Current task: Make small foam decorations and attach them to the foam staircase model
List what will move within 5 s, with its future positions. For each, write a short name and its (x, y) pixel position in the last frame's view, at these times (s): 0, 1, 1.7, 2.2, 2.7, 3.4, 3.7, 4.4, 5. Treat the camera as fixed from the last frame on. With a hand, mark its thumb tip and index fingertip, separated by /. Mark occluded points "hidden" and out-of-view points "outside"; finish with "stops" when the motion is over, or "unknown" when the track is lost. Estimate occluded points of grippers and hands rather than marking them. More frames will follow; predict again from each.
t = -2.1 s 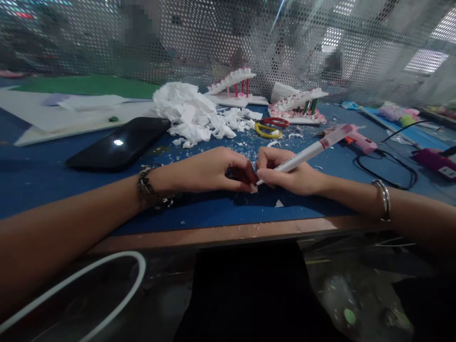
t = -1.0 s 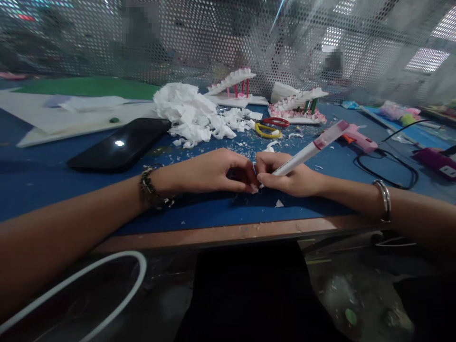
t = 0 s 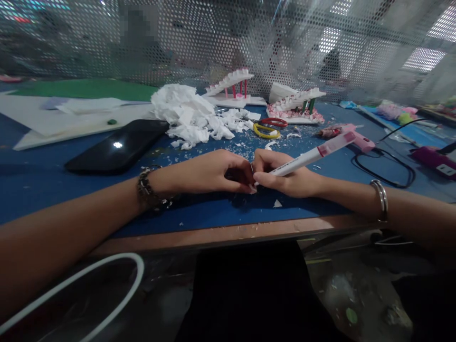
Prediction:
white marker with pink cap: (306, 158) (307, 162) (310, 149) (315, 147) (309, 156) (298, 150) stops
left hand: (254, 193)/(249, 189) (252, 190)/(251, 190) (250, 195)/(252, 192) (250, 194)/(255, 193) (251, 186)/(248, 184) (250, 178)/(249, 184) stops
right hand: (253, 178)/(267, 178) (253, 180)/(267, 182) (256, 166)/(269, 171) (260, 163)/(273, 169) (253, 173)/(267, 169) (250, 170)/(265, 171) (251, 169)/(266, 170) (251, 171)/(266, 171) (251, 173)/(267, 174)

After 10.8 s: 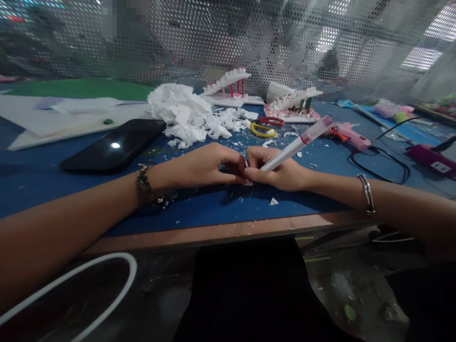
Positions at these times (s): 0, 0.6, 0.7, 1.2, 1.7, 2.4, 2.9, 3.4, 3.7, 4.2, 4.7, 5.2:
small pink-and-white foam piece: (248, 183) (249, 183) (246, 184) (246, 184) (246, 184) (246, 184) (247, 185) (247, 185) (247, 184) (243, 189) stops

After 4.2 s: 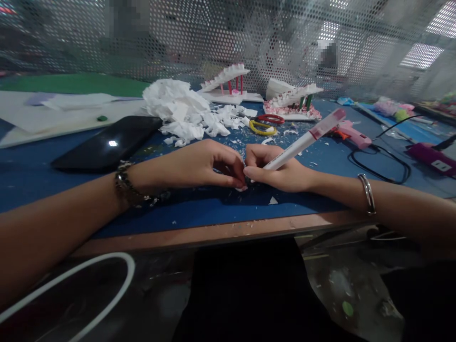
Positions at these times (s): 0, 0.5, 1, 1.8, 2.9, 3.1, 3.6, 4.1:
left hand: (243, 186)/(243, 187) (243, 189)/(241, 185) (242, 189)/(241, 184) (242, 188)/(242, 187) (243, 189)/(241, 187) (243, 189)/(241, 187) (240, 190)/(238, 189) (237, 193)/(238, 197)

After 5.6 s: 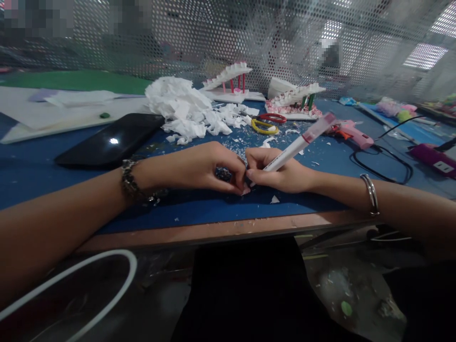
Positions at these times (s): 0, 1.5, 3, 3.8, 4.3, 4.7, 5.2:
white marker with pink cap: (294, 148) (291, 156) (295, 162) (295, 159) (297, 145) (305, 140) (300, 143)
left hand: (241, 192)/(238, 195) (239, 190)/(241, 193) (240, 190)/(241, 191) (239, 190)/(242, 189) (245, 191)/(245, 189) (244, 186)/(248, 190) (247, 190)/(242, 187)
right hand: (246, 176)/(262, 175) (244, 182)/(261, 182) (243, 188)/(261, 186) (244, 186)/(261, 184) (247, 164)/(263, 166) (252, 157)/(268, 161) (251, 172)/(268, 173)

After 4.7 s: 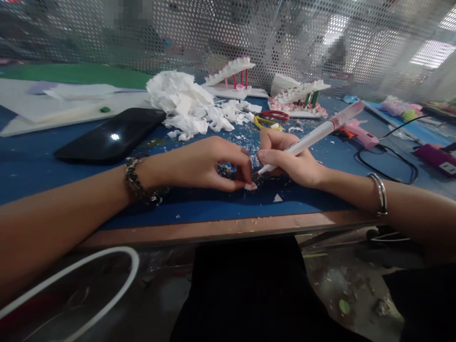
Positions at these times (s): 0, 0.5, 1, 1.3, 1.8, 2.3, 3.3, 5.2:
white marker with pink cap: (311, 138) (305, 141) (303, 139) (303, 139) (308, 135) (327, 125) (320, 114) (235, 119)
small pink-and-white foam piece: (250, 186) (251, 187) (251, 187) (252, 187) (251, 185) (250, 180) (252, 177) (240, 106)
left hand: (246, 184)/(250, 188) (249, 188)/(244, 185) (250, 187)/(244, 187) (251, 187)/(243, 187) (254, 189)/(248, 182) (250, 186)/(252, 187) (248, 182)/(263, 169) (246, 107)/(251, 100)
right hand: (255, 154)/(271, 158) (254, 170)/(272, 171) (255, 169)/(271, 170) (256, 170)/(270, 170) (256, 159)/(274, 164) (269, 134)/(284, 144) (262, 119)/(269, 117) unknown

